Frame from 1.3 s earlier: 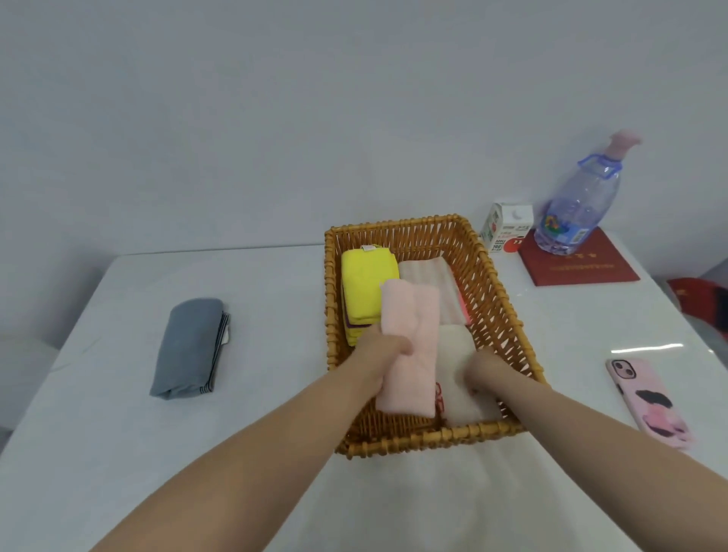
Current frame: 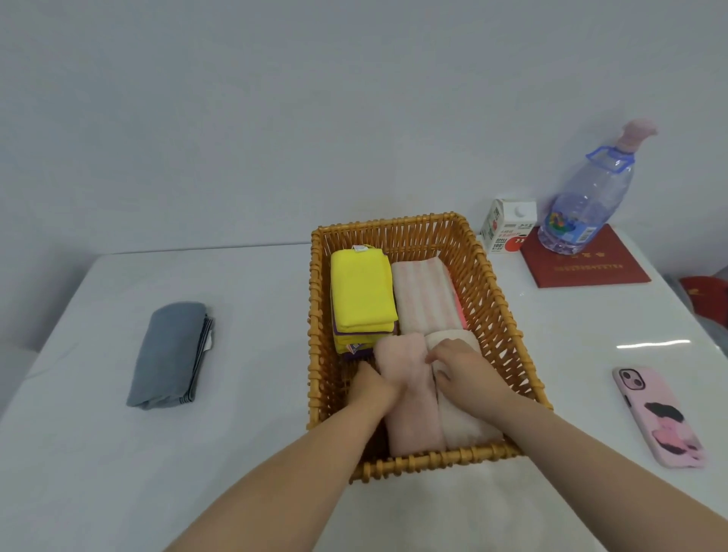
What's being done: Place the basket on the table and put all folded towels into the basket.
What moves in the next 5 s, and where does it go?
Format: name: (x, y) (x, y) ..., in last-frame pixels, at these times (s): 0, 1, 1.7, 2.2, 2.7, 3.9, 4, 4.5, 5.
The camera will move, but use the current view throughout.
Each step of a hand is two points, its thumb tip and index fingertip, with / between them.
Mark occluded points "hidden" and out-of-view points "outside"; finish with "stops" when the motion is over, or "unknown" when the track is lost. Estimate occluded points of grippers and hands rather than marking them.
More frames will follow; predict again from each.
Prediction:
folded pink towel: (411, 394) (409, 396) (420, 398) (426, 385) stops
folded gray-blue towel: (171, 354) (171, 354) (171, 354) (171, 354) (185, 352) (406, 387) (401, 390) (375, 392) (375, 392)
left hand: (401, 377)/(377, 371) (378, 351)/(377, 345) (438, 413)/(426, 348) (306, 341)/(325, 330) (167, 344)/(141, 346) (331, 325)/(313, 298) stops
right hand: (440, 370)/(425, 360) (419, 399)/(403, 396) (441, 401)/(435, 349) (360, 314)/(350, 312) (186, 362)/(200, 367) (390, 385)/(395, 377) (387, 390)/(391, 387) (367, 405)/(358, 394) (366, 382)/(384, 350)

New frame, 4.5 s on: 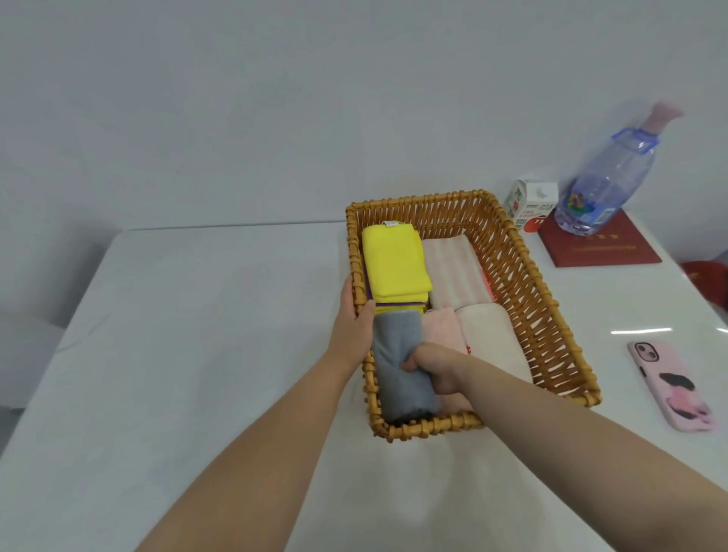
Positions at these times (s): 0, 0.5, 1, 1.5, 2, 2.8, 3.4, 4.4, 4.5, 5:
wicker basket: (455, 310) (457, 308) (456, 308) (456, 308) (444, 307) (477, 341) (717, 393) outside outside outside
folded gray-blue towel: (403, 365) (403, 366) (404, 366) (409, 303) stops
left hand: (371, 296)/(354, 270) (371, 297)/(356, 270) (369, 298)/(355, 271) (370, 297)/(353, 271) (384, 313)/(368, 306) (393, 354)/(395, 350) (686, 438)/(700, 438) outside outside outside
right hand: (405, 373)/(393, 364) (404, 352)/(418, 322) (387, 390)/(384, 338) (447, 378)/(441, 342) (526, 312)/(547, 283) (604, 343)/(612, 325) outside outside outside outside

